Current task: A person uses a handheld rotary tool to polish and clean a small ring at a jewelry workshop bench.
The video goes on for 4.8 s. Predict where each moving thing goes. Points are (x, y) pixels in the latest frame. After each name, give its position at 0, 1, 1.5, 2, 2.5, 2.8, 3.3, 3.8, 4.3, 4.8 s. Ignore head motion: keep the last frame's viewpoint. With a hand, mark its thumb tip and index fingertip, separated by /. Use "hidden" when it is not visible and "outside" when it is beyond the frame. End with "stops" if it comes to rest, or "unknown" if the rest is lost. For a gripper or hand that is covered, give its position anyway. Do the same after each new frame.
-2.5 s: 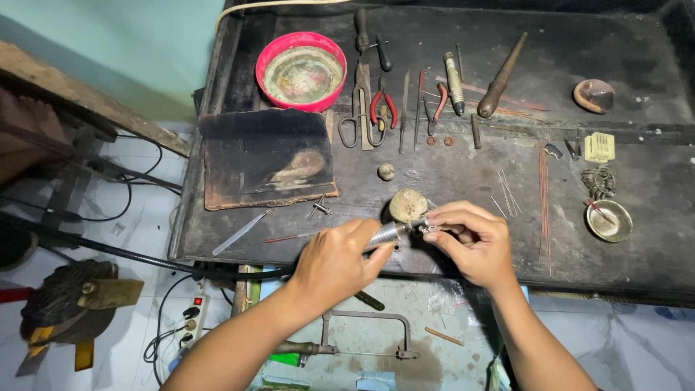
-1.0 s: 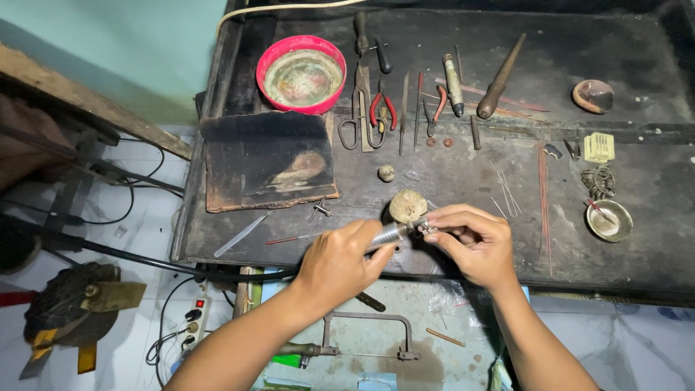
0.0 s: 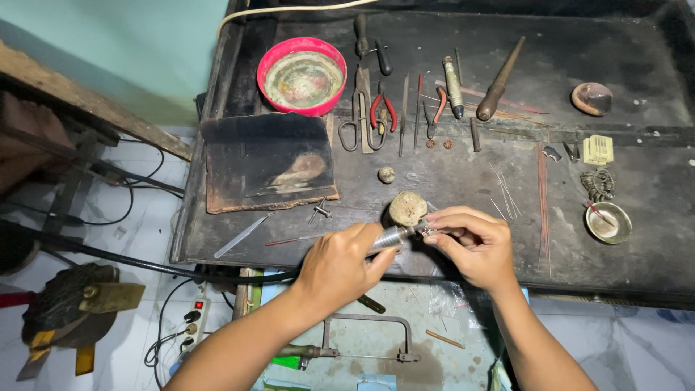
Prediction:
left hand: (392, 250)/(379, 241) (393, 248)/(391, 210) (397, 253)/(399, 213) (397, 253)/(396, 213) (396, 254)/(397, 213) (396, 256)/(397, 217) (394, 251)/(393, 213) (397, 256)/(397, 220) stops
right hand: (425, 235)/(432, 231) (441, 237)/(442, 228) (434, 241)/(440, 230) (431, 239)/(436, 230) (430, 240)/(436, 230) (431, 242)/(437, 232) (428, 244)/(437, 234) (429, 242)/(438, 232) (436, 236)/(438, 223) (446, 232)/(439, 225)

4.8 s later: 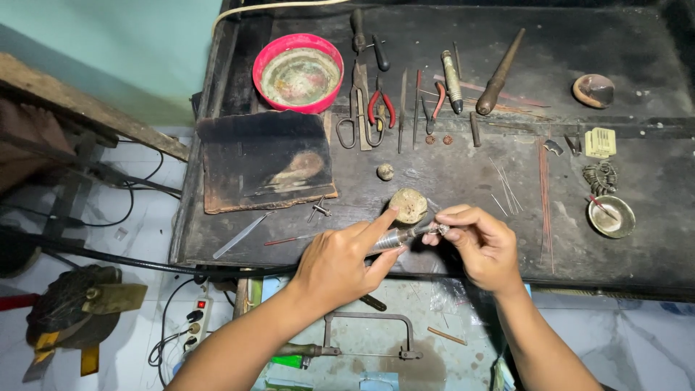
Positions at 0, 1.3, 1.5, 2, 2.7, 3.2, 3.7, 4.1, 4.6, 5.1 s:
silver rotary tool handpiece: (389, 239) (387, 240) (387, 240) (384, 236) (389, 240) (389, 239) (388, 239) (376, 220) (396, 234) (400, 238)
small silver ring: (440, 228) (434, 231) (435, 231) (433, 229) (431, 230) (432, 231) (430, 232) (435, 231) (455, 221) (450, 222)
left hand: (394, 252)/(396, 216) (391, 254)/(395, 214) (393, 252)/(398, 213) (392, 251)/(396, 210) (397, 251)/(399, 212) (397, 250)/(397, 212) (395, 251)/(395, 213) (384, 232)/(378, 214) (396, 248)/(395, 227) (401, 251)/(399, 230)
right hand: (446, 229)/(438, 222) (441, 232)/(433, 226) (439, 230)/(432, 226) (439, 232)/(439, 226) (432, 238)/(442, 227) (432, 238)/(442, 231) (432, 240)/(441, 234) (429, 244)/(439, 220) (448, 231)/(458, 221) (451, 230)/(463, 222)

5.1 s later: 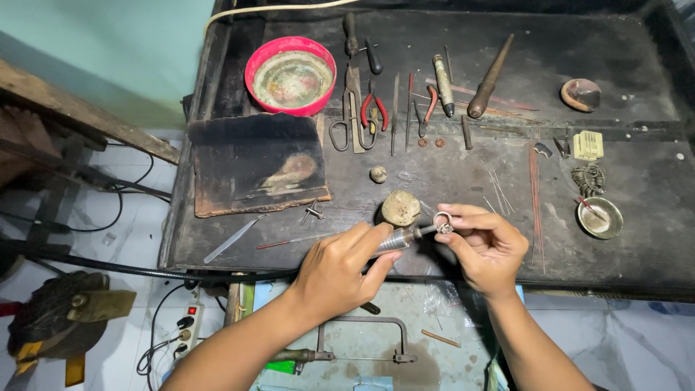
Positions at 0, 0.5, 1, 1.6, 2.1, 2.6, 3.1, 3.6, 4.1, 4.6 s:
right hand: (444, 232)/(455, 224) (440, 236)/(453, 228) (438, 238)/(455, 230) (439, 237)/(456, 232) (441, 237)/(458, 232) (439, 237)/(457, 232) (440, 239)/(457, 232) (441, 238)/(458, 232) (438, 242)/(456, 236) (434, 242)/(455, 241)

